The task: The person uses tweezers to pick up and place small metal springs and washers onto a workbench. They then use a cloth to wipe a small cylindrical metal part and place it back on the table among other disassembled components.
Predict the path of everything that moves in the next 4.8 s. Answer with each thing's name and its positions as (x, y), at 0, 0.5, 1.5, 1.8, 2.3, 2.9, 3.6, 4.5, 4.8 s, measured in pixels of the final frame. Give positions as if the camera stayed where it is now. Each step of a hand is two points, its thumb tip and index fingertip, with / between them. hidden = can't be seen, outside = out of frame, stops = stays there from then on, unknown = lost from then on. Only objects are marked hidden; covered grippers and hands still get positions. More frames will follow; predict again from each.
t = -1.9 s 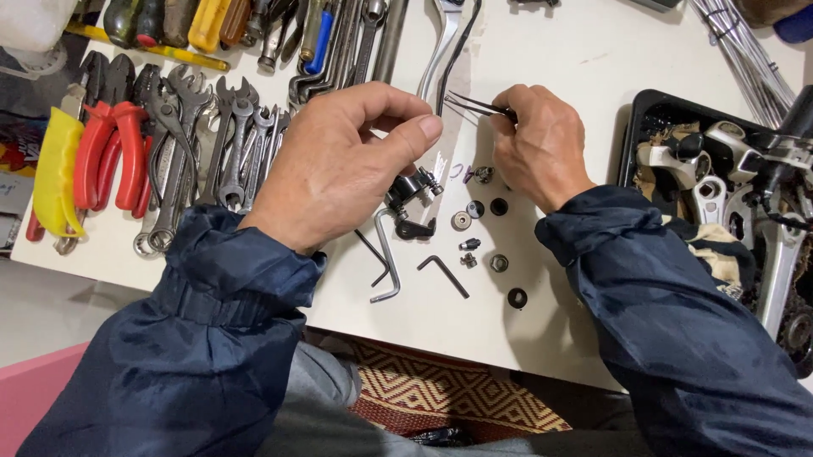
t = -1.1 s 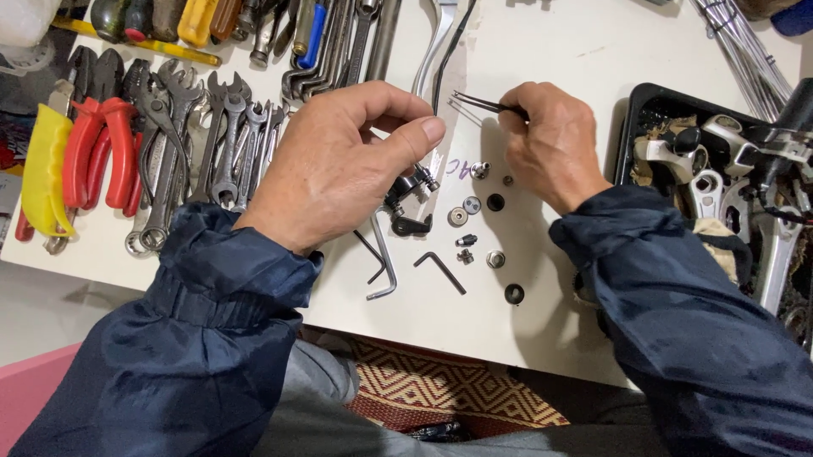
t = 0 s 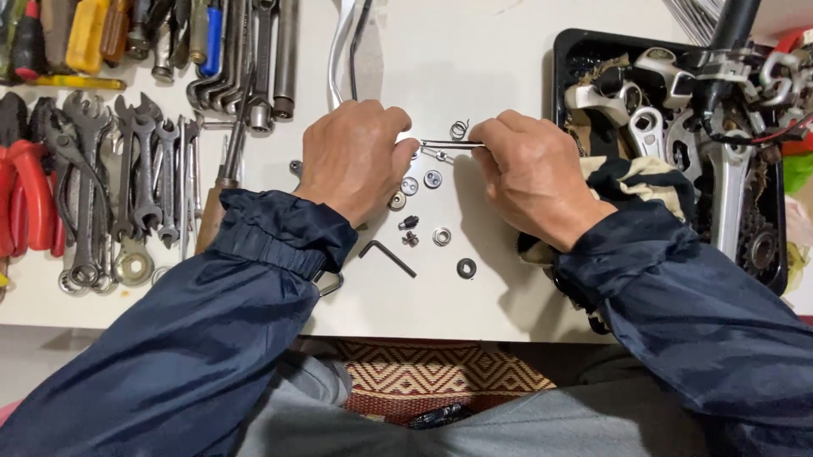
dark metal tweezers: (465, 145) (461, 146) (459, 147) (457, 147) (457, 145) (472, 132) (469, 136) (453, 127) (423, 117)
left hand: (405, 141)/(401, 130) (407, 142)/(405, 136) (408, 138)/(408, 141) (406, 139)/(408, 141) (409, 138)/(405, 144) (417, 144)/(395, 148) (393, 149)/(405, 149) (369, 78)/(364, 63) (330, 60)/(330, 57)
right hand: (480, 145)/(473, 147) (478, 149)/(474, 149) (475, 149)/(475, 150) (475, 150)/(477, 153) (485, 142)/(479, 142) (496, 134)/(490, 126) (491, 139)/(487, 130) (476, 131)/(470, 120) (446, 117)/(436, 106)

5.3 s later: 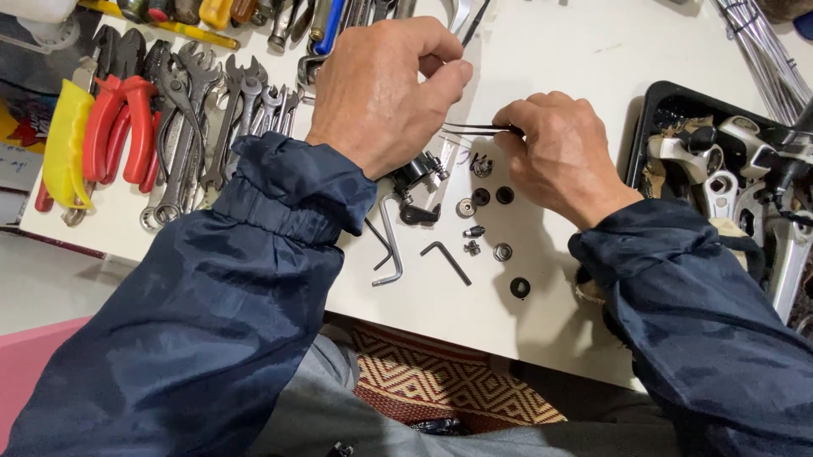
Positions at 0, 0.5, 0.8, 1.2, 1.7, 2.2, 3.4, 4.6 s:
dark metal tweezers: (488, 128) (474, 132) (472, 131) (471, 130) (469, 131) (502, 128) (565, 177) (593, 221)
left hand: (465, 66)/(459, 64) (461, 68)/(456, 73) (464, 68)/(457, 69) (464, 72)/(456, 79) (465, 75)/(456, 77) (465, 83)/(457, 82) (481, 149)/(480, 137) (481, 150)/(479, 134)
right hand: (510, 132)/(504, 129) (497, 135)/(492, 134) (498, 137)/(492, 134) (499, 135)/(490, 136) (497, 137)/(488, 137) (529, 134)/(527, 129) (555, 179)/(551, 175) (586, 228)/(594, 211)

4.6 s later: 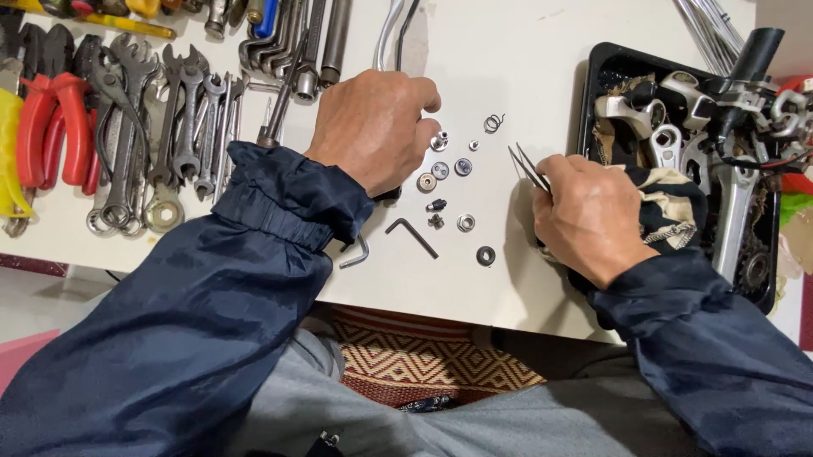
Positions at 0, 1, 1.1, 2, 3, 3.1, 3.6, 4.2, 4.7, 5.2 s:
small silver cylindrical ring: (466, 222) (466, 222) (466, 222) (466, 222) (465, 221) (465, 220) (491, 180) (518, 164) (509, 157) (519, 159)
left hand: (430, 121)/(428, 107) (427, 126)/(425, 112) (424, 126)/(424, 113) (428, 125)/(421, 111) (431, 130)/(409, 135) (430, 131)/(410, 135) (462, 163)/(479, 156) (513, 151)/(527, 136) (500, 151)/(519, 133) (515, 149)/(526, 140)
right hand: (542, 192)/(548, 175) (505, 178)/(518, 177) (505, 180)/(520, 180) (474, 234)/(465, 213) (467, 227)/(470, 213) (467, 227)/(471, 212) (495, 183)/(484, 173) (537, 161)/(505, 162) (530, 153)/(500, 161) (536, 146)/(514, 155)

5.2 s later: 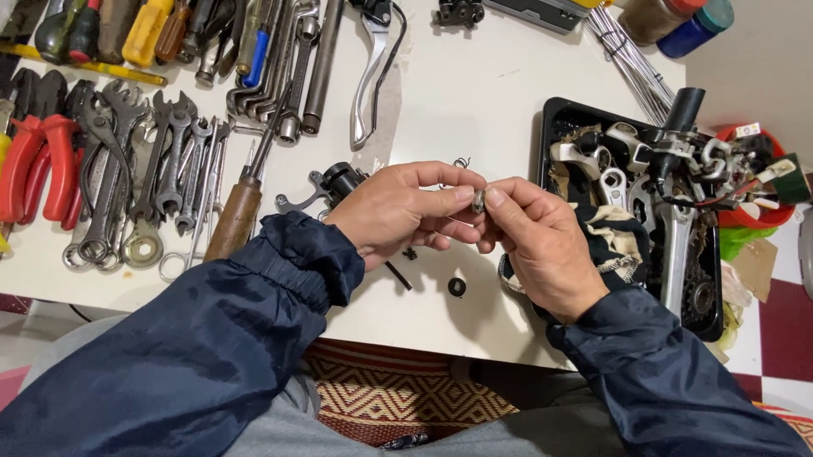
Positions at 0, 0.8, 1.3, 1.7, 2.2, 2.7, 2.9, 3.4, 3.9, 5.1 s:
small silver cylindrical ring: (478, 201) (479, 204) (486, 209) (508, 227) (513, 233) (511, 234) (508, 233) hidden hidden hidden
black and cream striped cloth: (603, 249) (603, 249) (603, 249) (584, 273) (601, 272) (594, 275) (589, 276) (582, 281) (570, 294) (558, 287)
left hand: (471, 193)/(482, 185) (473, 201)/(482, 188) (479, 206)/(493, 199) (504, 217)/(513, 221) (512, 225)/(516, 230) (507, 225)/(510, 226) (503, 227)/(508, 226) (508, 236)/(523, 235) (524, 233)/(530, 232) (523, 240)/(531, 234)
right hand: (490, 190)/(472, 197) (493, 196)/(481, 197) (617, 190)/(634, 178) (584, 256)/(596, 232) (652, 240)/(648, 237) (599, 249)/(610, 242) (601, 250)/(599, 234) (564, 265)/(566, 237) (553, 250)/(548, 226) (551, 240)/(544, 224)

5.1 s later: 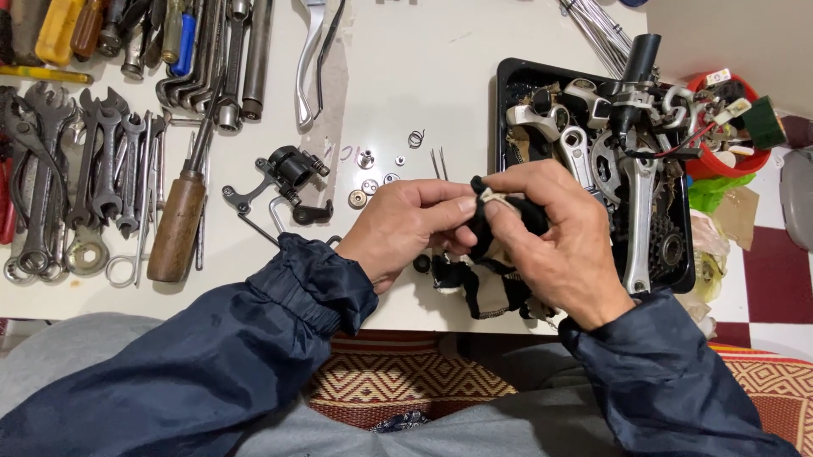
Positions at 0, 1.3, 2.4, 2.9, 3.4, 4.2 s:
black and cream striped cloth: (495, 248) (480, 246) (485, 253) (483, 252) (474, 252) (487, 251)
left hand: (472, 206)/(483, 199) (464, 197)/(474, 181) (471, 209)/(476, 193) (467, 200)/(477, 206) (459, 196)/(468, 203) (468, 202)/(474, 215)
right hand: (496, 202)/(488, 186) (483, 205)/(482, 201) (490, 201)/(486, 190) (489, 193)/(487, 188) (473, 214)/(475, 207) (484, 198)/(481, 190)

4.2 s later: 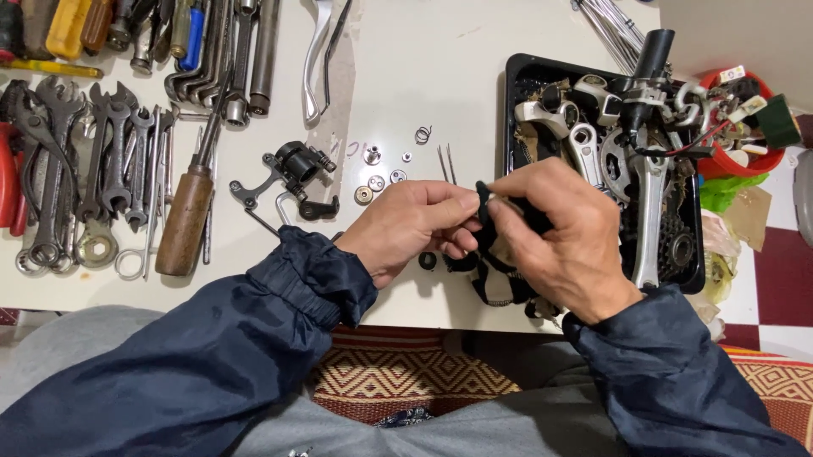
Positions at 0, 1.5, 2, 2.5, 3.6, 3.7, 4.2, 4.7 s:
black and cream striped cloth: (498, 251) (530, 238) stops
left hand: (478, 201)/(484, 214) (371, 153)/(360, 167) (370, 154)/(360, 167) (372, 152)/(365, 163) (377, 155)/(370, 161) (381, 155)/(373, 157) (386, 156)/(375, 156) (389, 159)/(362, 161)
right hand: (495, 197)/(493, 189) (556, 183)/(577, 154) (554, 187)/(571, 163) (554, 189)/(569, 163) (550, 190)/(564, 165) stops

